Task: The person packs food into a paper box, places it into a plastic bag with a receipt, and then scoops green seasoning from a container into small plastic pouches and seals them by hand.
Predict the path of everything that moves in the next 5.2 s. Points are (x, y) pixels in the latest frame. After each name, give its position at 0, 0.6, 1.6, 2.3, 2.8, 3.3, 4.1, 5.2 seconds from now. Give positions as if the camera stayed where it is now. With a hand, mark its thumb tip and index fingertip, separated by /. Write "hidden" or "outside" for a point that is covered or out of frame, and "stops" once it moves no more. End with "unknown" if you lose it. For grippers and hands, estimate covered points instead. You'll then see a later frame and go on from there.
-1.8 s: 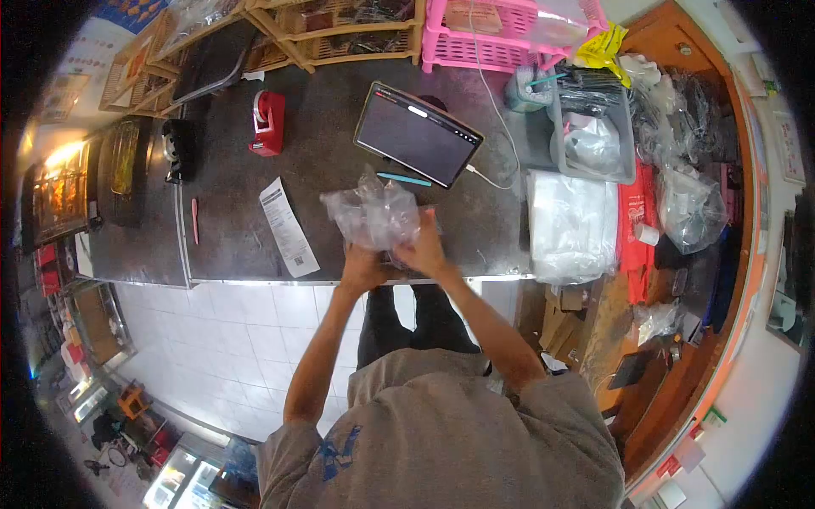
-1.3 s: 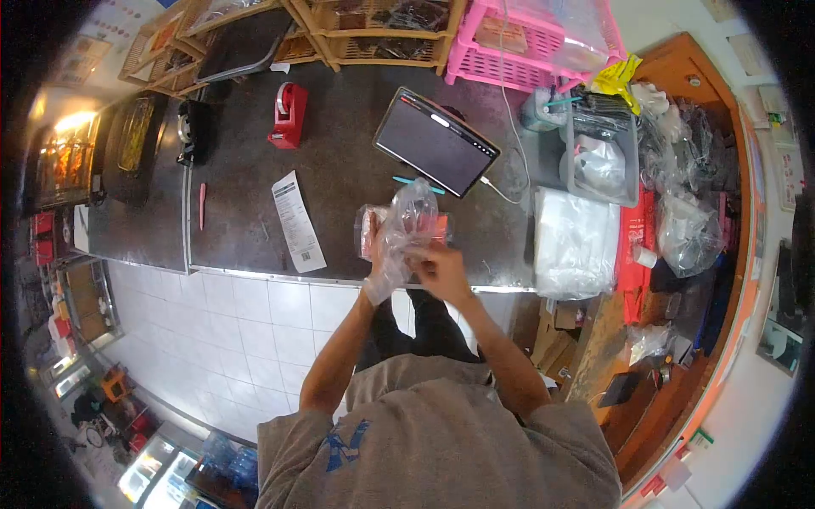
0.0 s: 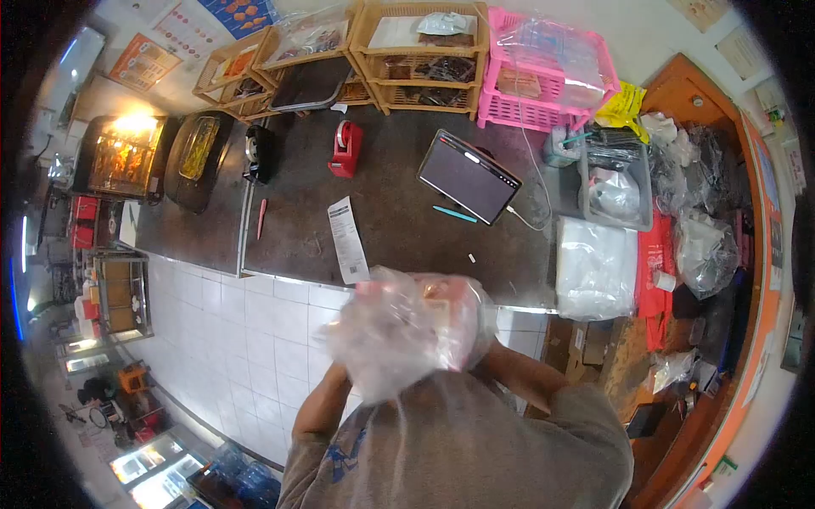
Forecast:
red food box in clear plastic bag: (414, 324) (374, 309) (431, 255) (443, 252) (439, 251) (441, 251) (440, 247) (434, 251)
left hand: (360, 298)/(378, 307) (271, 267)/(292, 275) (408, 244)/(406, 236) (441, 259)/(433, 243) (438, 250)/(432, 241) (441, 249)/(440, 238) (445, 262)/(437, 248) (427, 271)/(429, 257)
right hand: (438, 316)/(402, 295) (391, 370)/(406, 286) (442, 283)/(462, 253) (570, 148)/(570, 147) (574, 184)/(569, 189) (460, 257)/(458, 253) (434, 266)/(439, 256) (442, 246)/(447, 239)

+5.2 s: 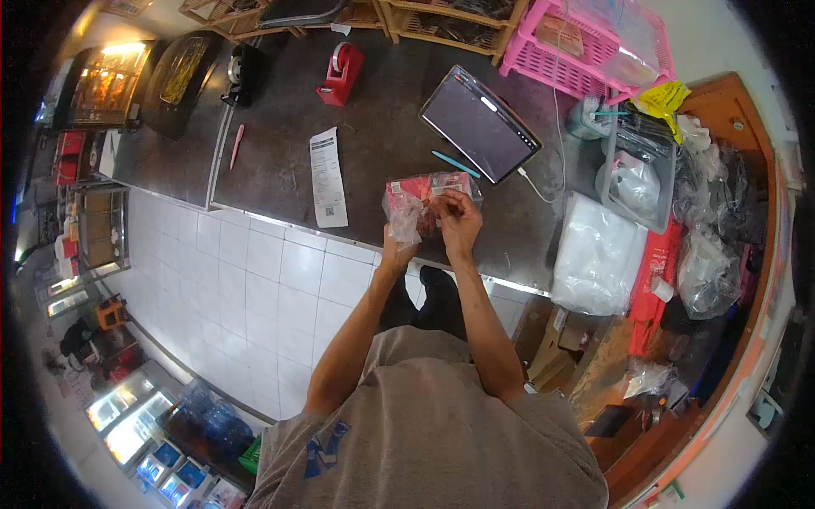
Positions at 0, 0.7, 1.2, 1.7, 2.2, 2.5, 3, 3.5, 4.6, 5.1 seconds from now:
red food box in clear plastic bag: (427, 204) (425, 204) (417, 203) (422, 200) (422, 200) (422, 200) (422, 200) (422, 200) (419, 209) (416, 224)
white paper receipt: (327, 178) (327, 178) (327, 178) (327, 178) (327, 178) (327, 178) (327, 178) (349, 188) (444, 217) (437, 227)
left hand: (414, 226)/(419, 210) (415, 224)/(420, 208) (428, 232)/(428, 211) (347, 226)/(353, 202) (318, 97)/(334, 100) (321, 97)/(331, 103) (281, 147)/(283, 148) (277, 196)/(273, 197) (385, 205)/(384, 208) (405, 214)/(410, 210)
right hand: (437, 200)/(444, 193) (432, 206)/(434, 200) (440, 182)/(440, 178) (360, 115)/(369, 109) (301, 101)/(311, 100) (282, 171)/(298, 171) (344, 132)/(354, 137) (375, 197)/(382, 195) (468, 195)/(477, 200) (466, 235)/(465, 228)

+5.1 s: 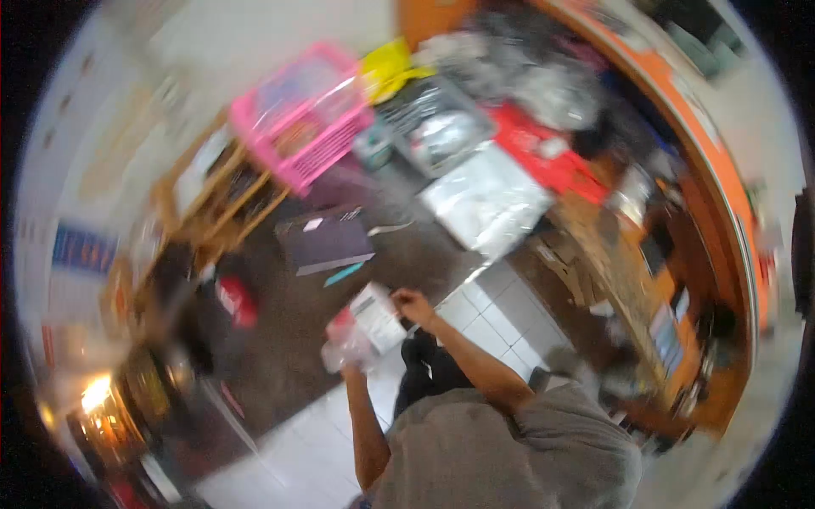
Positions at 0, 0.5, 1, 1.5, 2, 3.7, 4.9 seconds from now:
red food box in clear plastic bag: (357, 331) (517, 273) (604, 270) (619, 192) (622, 203) (622, 203) hidden
white paper receipt: (377, 317) (533, 257) (609, 256) (627, 193) hidden hidden hidden
gray plastic stool: hidden (533, 491) (533, 491) (533, 491) (533, 491) outside (587, 488)
left hand: (345, 333)/(348, 327) (488, 272)/(491, 268) (580, 263)/(577, 258) (596, 191)/(594, 190) (602, 301)/(599, 298) (633, 437)/(630, 437) (603, 486)/(600, 486)
right hand: (394, 301)/(389, 299) (547, 390)/(543, 385) (540, 433)/(537, 431) (562, 438)/(560, 435) (560, 411)/(555, 411) outside (592, 497)/(590, 497)

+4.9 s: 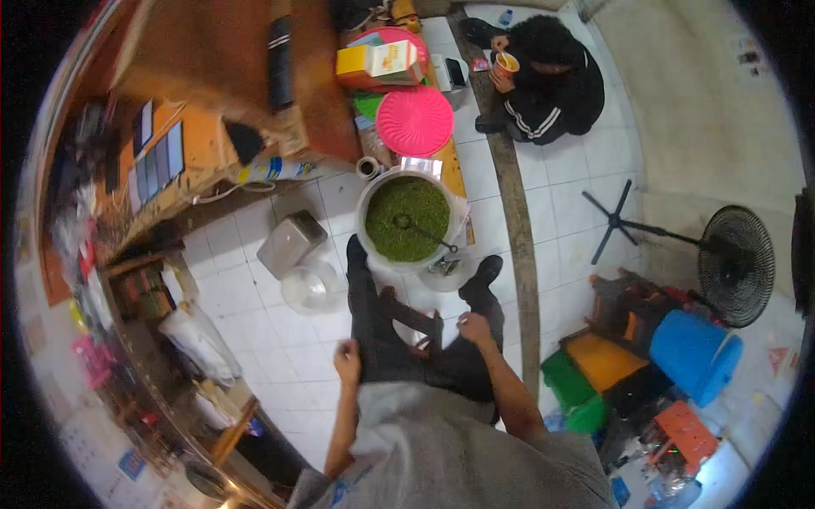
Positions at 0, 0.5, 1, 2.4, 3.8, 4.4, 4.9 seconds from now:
gray plastic stool: (414, 324) (403, 340) (412, 309) (399, 320) hidden hidden hidden
black metal flask: (368, 167) (368, 167) (363, 172) (336, 198) outside outside outside
left hand: (352, 342)/(351, 343) (341, 234)/(336, 226) (370, 193)/(352, 170) (354, 206)/(336, 194) (359, 316)/(342, 304) (361, 312)/(347, 301) (360, 322)/(347, 310)
right hand: (455, 324)/(459, 322) (404, 356)/(406, 352) (410, 324)/(412, 322) (409, 268)/(404, 264) outside outside outside

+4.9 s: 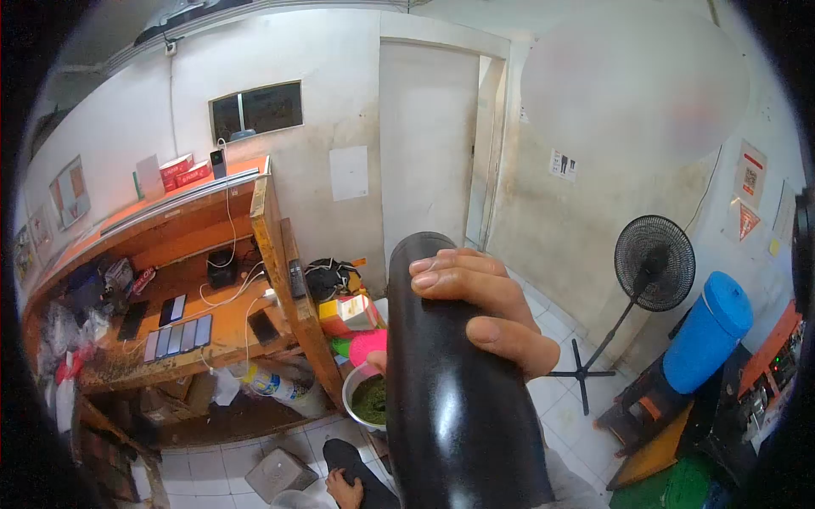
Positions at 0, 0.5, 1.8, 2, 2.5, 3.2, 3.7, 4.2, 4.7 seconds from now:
black metal flask: (456, 382) (466, 380) (468, 387) (470, 387) (472, 390) (477, 396) (431, 448) (378, 449) (342, 323)
left hand: (358, 479)/(343, 471) (357, 479)/(342, 469) (357, 479)/(342, 470) (356, 479)/(343, 471) (357, 480)/(343, 471) (357, 478)/(343, 471) (362, 454)/(348, 436) (387, 446)/(373, 417) (354, 328)/(340, 313)
right hand: (420, 353)/(451, 325) (427, 348)/(461, 321) (427, 359)/(470, 327) (429, 356)/(473, 329) (429, 359)/(478, 335) (432, 365)/(472, 336) (396, 426)/(413, 398) (378, 466)/(376, 430) (404, 458)/(407, 444)

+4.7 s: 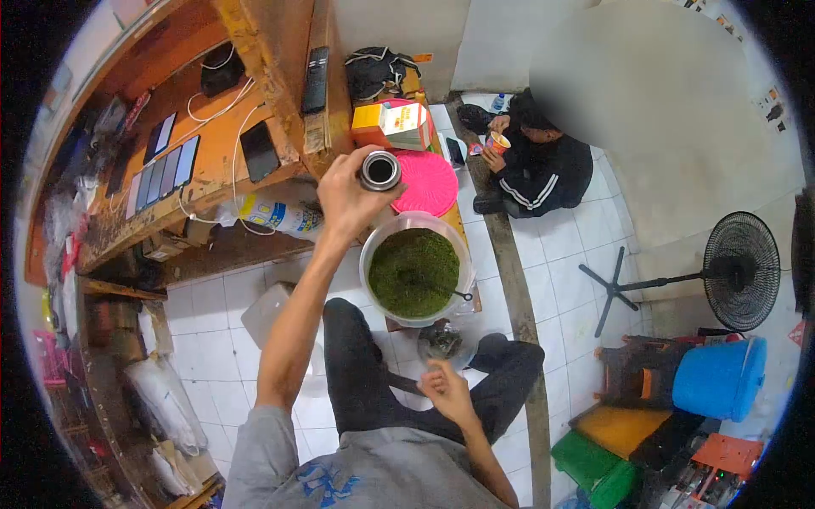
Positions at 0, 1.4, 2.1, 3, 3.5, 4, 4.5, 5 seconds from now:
black metal flask: (378, 172) (382, 196) stops
small clear plastic pouch: hidden (466, 281) (460, 285) (453, 379) (478, 389) (454, 381) (435, 380) (414, 375)
left hand: (398, 187)/(378, 155) (382, 264)/(369, 236) (397, 414)/(393, 402) (450, 378)/(450, 379) (478, 390)/(474, 392) (445, 386)/(440, 386) (424, 381)/(417, 349) (420, 395)/(415, 362)
right hand: (419, 385)/(428, 362) (468, 303)/(471, 299) (462, 294)/(462, 291) (455, 389)/(466, 373) (484, 398)/(488, 383) (470, 383)/(470, 377) (453, 388)/(453, 380) (437, 358)/(437, 349)

